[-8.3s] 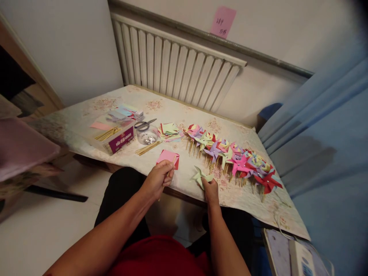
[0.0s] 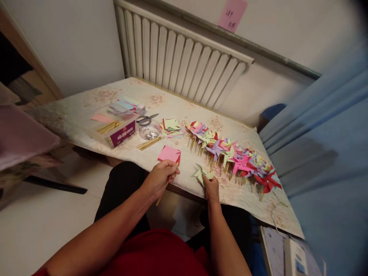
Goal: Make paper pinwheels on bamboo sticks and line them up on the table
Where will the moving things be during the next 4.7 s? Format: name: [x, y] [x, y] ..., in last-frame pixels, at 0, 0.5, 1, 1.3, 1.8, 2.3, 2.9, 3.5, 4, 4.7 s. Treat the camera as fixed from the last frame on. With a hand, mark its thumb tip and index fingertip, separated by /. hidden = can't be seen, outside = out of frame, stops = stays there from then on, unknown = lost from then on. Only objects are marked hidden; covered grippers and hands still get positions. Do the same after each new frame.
light green paper pinwheel: hidden hidden hidden [202, 173] [202, 173] [202, 173] [202, 173] [186, 179] [179, 179] [179, 179]
left hand: [179, 168]/[176, 169] [180, 168]/[178, 166] [181, 168]/[178, 170] [181, 167]/[178, 171] [181, 167]/[177, 172] [181, 168]/[177, 172] [180, 169]/[178, 172] [183, 172]/[180, 172] [185, 176]/[182, 173] [185, 178]/[183, 175]

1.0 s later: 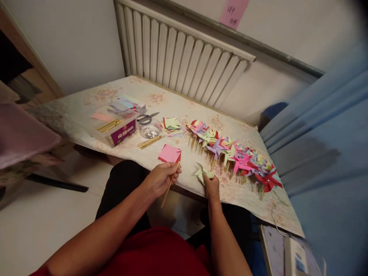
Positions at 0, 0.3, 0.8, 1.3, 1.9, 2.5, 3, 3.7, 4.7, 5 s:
light green paper pinwheel: hidden [203, 172] [203, 172] [203, 172] [203, 172] [186, 178] [179, 178] stops
left hand: [182, 167]/[179, 169] [181, 166]/[178, 169] [182, 166]/[178, 171] [182, 166]/[178, 171] [181, 168]/[179, 170] [184, 171]/[181, 171] [186, 175]/[182, 172] [185, 177]/[183, 174] [186, 171]/[182, 171] [185, 170]/[182, 172]

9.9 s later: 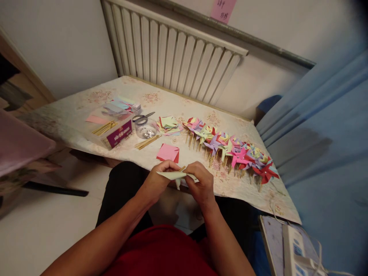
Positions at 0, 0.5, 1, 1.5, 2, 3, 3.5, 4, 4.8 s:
light green paper pinwheel: [177, 176] [178, 177] [181, 172] [187, 169] [188, 165] [180, 126] [175, 122] stops
thin bamboo stick: [170, 179] [172, 180] [173, 185] [176, 183] [177, 181] [175, 141] [172, 138] stops
left hand: [184, 173]/[180, 171] [182, 175]/[180, 174] [179, 175]/[180, 175] [177, 183]/[175, 185] [179, 183]/[175, 185] [179, 140]/[175, 143] [175, 136]/[172, 141] stops
right hand: [187, 173]/[182, 175] [186, 173]/[185, 175] [183, 172]/[185, 170] [189, 171]/[190, 166] [193, 164]/[191, 162] [192, 165]/[189, 166] stops

